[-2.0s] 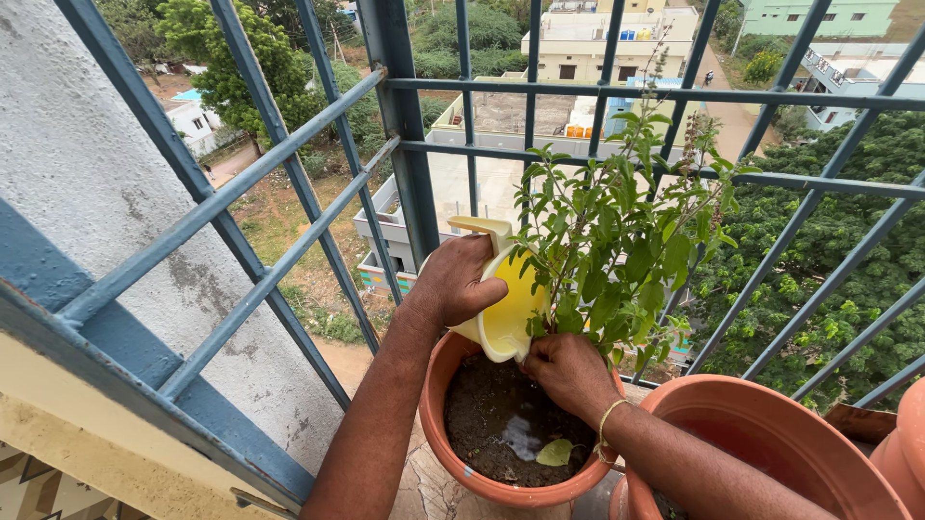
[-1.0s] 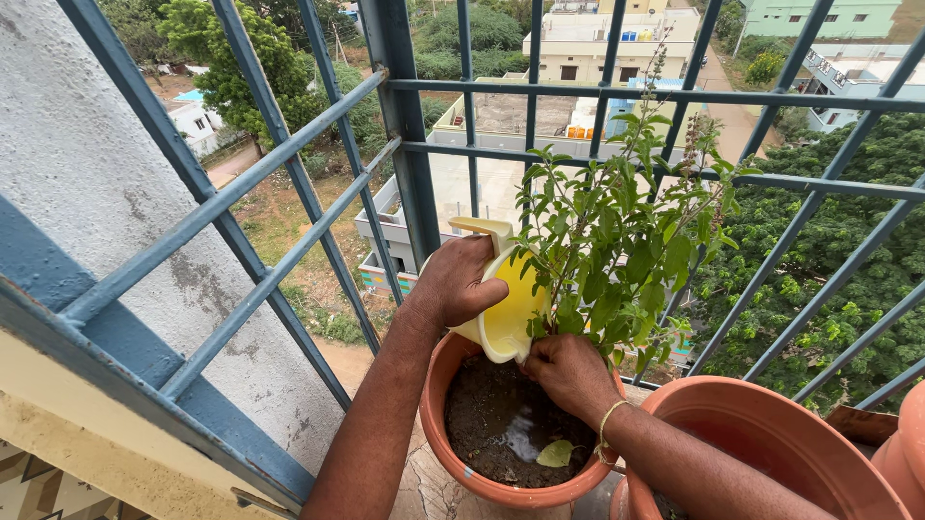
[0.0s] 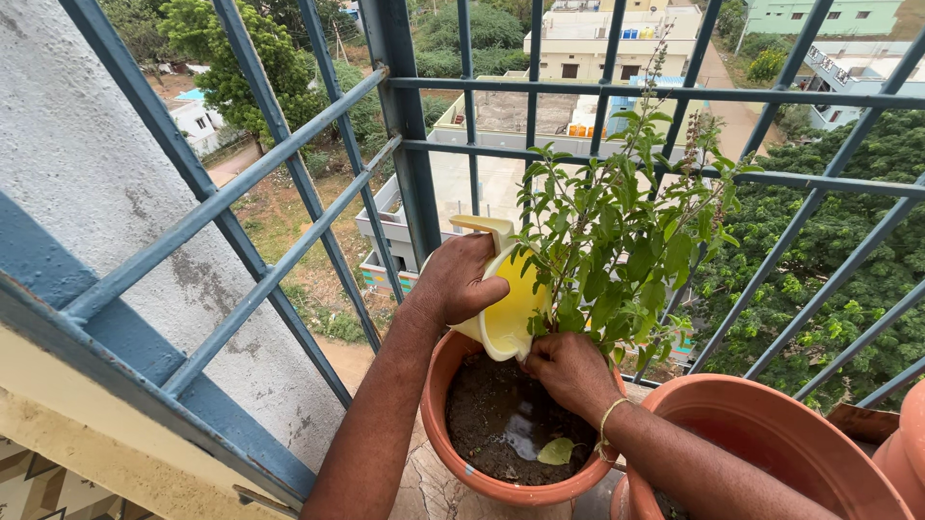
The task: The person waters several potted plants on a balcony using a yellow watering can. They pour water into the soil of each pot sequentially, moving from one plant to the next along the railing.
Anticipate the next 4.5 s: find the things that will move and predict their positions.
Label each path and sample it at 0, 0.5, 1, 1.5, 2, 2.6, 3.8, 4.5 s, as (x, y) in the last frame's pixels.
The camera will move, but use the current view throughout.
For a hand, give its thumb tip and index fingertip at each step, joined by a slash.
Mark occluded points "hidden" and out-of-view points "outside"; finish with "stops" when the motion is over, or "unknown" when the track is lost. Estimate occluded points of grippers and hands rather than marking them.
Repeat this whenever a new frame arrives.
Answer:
yellow plastic watering jug: (509, 296) (508, 297) (508, 297) (496, 289) (507, 304) (680, 355) (714, 347) (724, 353)
left hand: (499, 284)/(497, 261) (499, 284)/(497, 261) (498, 283)/(496, 260) (474, 273)/(491, 246) (469, 298)/(484, 251) (645, 359)/(636, 277) (692, 327)/(711, 281) (700, 349)/(721, 295)
right hand: (524, 361)/(531, 372) (524, 362)/(531, 374) (524, 361)/(534, 373) (533, 353)/(530, 364) (590, 384)/(588, 383) (659, 386)/(653, 374) (704, 425)/(697, 433) (690, 434)/(686, 449)

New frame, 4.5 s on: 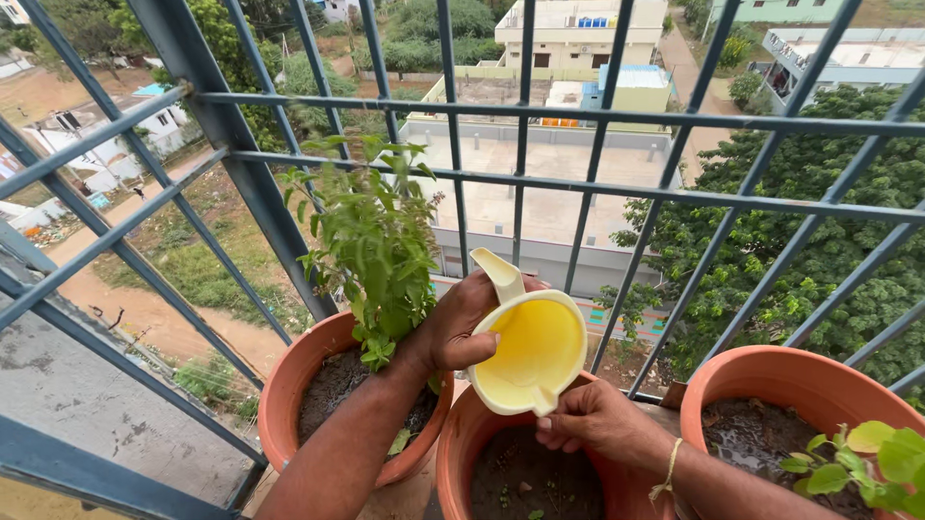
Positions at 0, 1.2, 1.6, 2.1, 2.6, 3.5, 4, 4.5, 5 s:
left hand: (496, 346)/(536, 295) (499, 364)/(537, 307) (501, 363)/(538, 303) (497, 361)/(535, 301) (499, 361)/(536, 305) (500, 366)/(536, 305) stops

